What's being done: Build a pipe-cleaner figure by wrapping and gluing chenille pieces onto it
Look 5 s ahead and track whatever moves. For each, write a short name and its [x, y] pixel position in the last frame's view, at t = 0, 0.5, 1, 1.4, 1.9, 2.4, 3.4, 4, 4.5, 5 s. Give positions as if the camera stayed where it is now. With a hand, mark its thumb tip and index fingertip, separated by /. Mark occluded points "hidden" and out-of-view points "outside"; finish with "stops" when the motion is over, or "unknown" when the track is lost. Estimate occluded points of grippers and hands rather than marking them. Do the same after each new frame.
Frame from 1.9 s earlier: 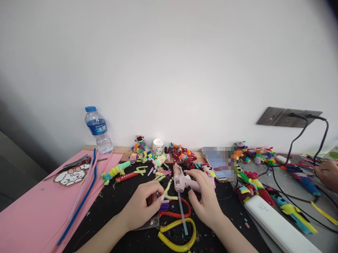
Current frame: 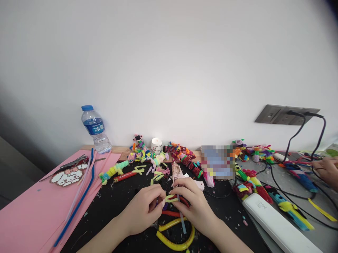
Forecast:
short light green pipe cleaner piece: [170, 199] [170, 199] [171, 197] [171, 198] [171, 198] [171, 198] [170, 197] [170, 195] [171, 194] [169, 191]
left hand: [162, 201]/[162, 208] [162, 201]/[163, 207] [163, 201]/[170, 196] [164, 198]/[171, 198] [165, 199]/[169, 201] [164, 199]/[168, 199] [165, 199]/[167, 201] [164, 197]/[168, 197] [164, 195]/[169, 196] [162, 193]/[167, 195]
right hand: [175, 200]/[170, 195] [175, 199]/[171, 198] [177, 198]/[172, 196] [176, 198]/[172, 198] [176, 200]/[172, 197] [176, 197]/[172, 196] [178, 195]/[174, 197] [179, 194]/[174, 195] [179, 195]/[174, 191] [182, 192]/[176, 181]

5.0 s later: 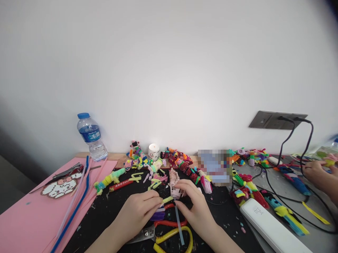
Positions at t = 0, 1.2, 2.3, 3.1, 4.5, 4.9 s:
short light green pipe cleaner piece: [167, 200] [167, 199] [166, 198] [166, 196] [168, 207] [168, 205]
left hand: [159, 203]/[165, 204] [159, 202]/[165, 206] [159, 202]/[165, 204] [158, 200]/[164, 202] [162, 208]/[168, 211] [161, 206]/[167, 209]
right hand: [179, 200]/[174, 189] [183, 193]/[184, 202] [187, 189]/[188, 198] [196, 184]/[193, 175] [174, 205]/[170, 208] [174, 203]/[172, 206]

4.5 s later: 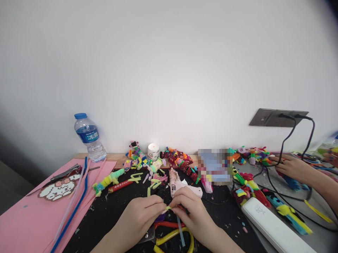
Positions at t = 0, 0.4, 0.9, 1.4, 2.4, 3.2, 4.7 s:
short light green pipe cleaner piece: [168, 208] [168, 206] [167, 204] [157, 203] stops
short light green pipe cleaner piece: [137, 175] [137, 175] [137, 175] [137, 175] [137, 175] [137, 175] [146, 179]
left hand: [162, 209]/[168, 212] [161, 207]/[167, 210] [158, 204]/[166, 207] [145, 186]/[150, 184] [151, 205]/[162, 201] [149, 207]/[160, 210] [142, 183]/[146, 184]
right hand: [174, 206]/[170, 209] [175, 204]/[172, 207] [175, 203]/[172, 202] [182, 193]/[179, 192] [185, 191]/[181, 194] [185, 189]/[180, 197] [183, 192]/[178, 197]

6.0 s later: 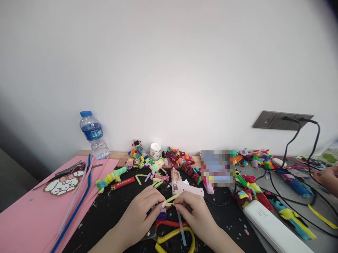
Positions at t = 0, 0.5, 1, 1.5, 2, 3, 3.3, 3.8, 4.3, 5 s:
pink hot glue gun: [177, 184] [177, 184] [178, 185] [184, 182] [180, 196] [180, 196] [180, 196] [180, 194] [181, 193] [182, 191]
short light green pipe cleaner piece: [170, 201] [171, 200] [160, 183] [159, 180] stops
left hand: [163, 203]/[166, 209] [161, 201]/[168, 206] [153, 188]/[157, 190] [151, 186]/[153, 188] [153, 188]/[155, 192] [154, 188]/[156, 193] [153, 188]/[155, 193] stops
right hand: [176, 205]/[175, 209] [177, 202]/[176, 207] [190, 194]/[184, 180] [190, 191]/[186, 178] [177, 200]/[179, 198] [178, 201]/[179, 201] [178, 200]/[181, 201] [177, 200]/[181, 201] [179, 198]/[183, 200] [180, 195]/[183, 200]

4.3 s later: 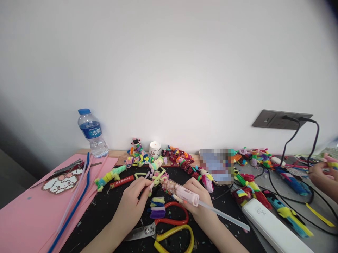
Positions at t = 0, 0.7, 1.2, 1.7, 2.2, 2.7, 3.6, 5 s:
pink hot glue gun: [180, 191] [181, 189] [181, 189] [181, 188] [181, 186] [183, 181] [179, 183] [179, 178]
short light green pipe cleaner piece: [158, 179] [157, 179] [157, 178] [157, 179] [157, 179] [157, 176] [166, 190] [169, 201]
left hand: [151, 185]/[153, 189] [150, 185]/[153, 189] [150, 185]/[152, 189] [150, 184]/[152, 188] [150, 184]/[152, 188] [150, 183]/[151, 187] [158, 194]/[160, 201] [164, 205]/[168, 206]
right hand: [178, 196]/[182, 198] [179, 193]/[182, 198] [178, 192]/[182, 197] [178, 191]/[183, 196] [180, 190]/[181, 194] [185, 190]/[185, 189] [184, 197]/[181, 177] [178, 201]/[171, 199]

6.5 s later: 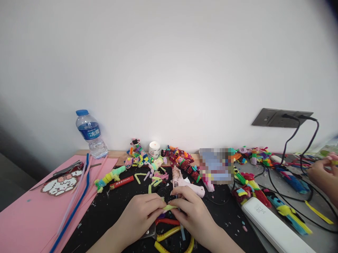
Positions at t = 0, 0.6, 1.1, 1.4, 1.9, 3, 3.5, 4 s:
left hand: [164, 207]/[168, 211] [161, 202]/[164, 207] [162, 202]/[164, 208] [161, 201]/[163, 209] [161, 202]/[162, 210] [160, 203]/[159, 213] [161, 202]/[161, 211] [163, 206]/[165, 213]
right hand: [174, 206]/[168, 205] [177, 203]/[170, 195] [178, 201]/[172, 200] [178, 201]/[172, 202] [178, 201]/[172, 202] [177, 201]/[172, 203] [178, 201]/[172, 203] [174, 205]/[169, 205]

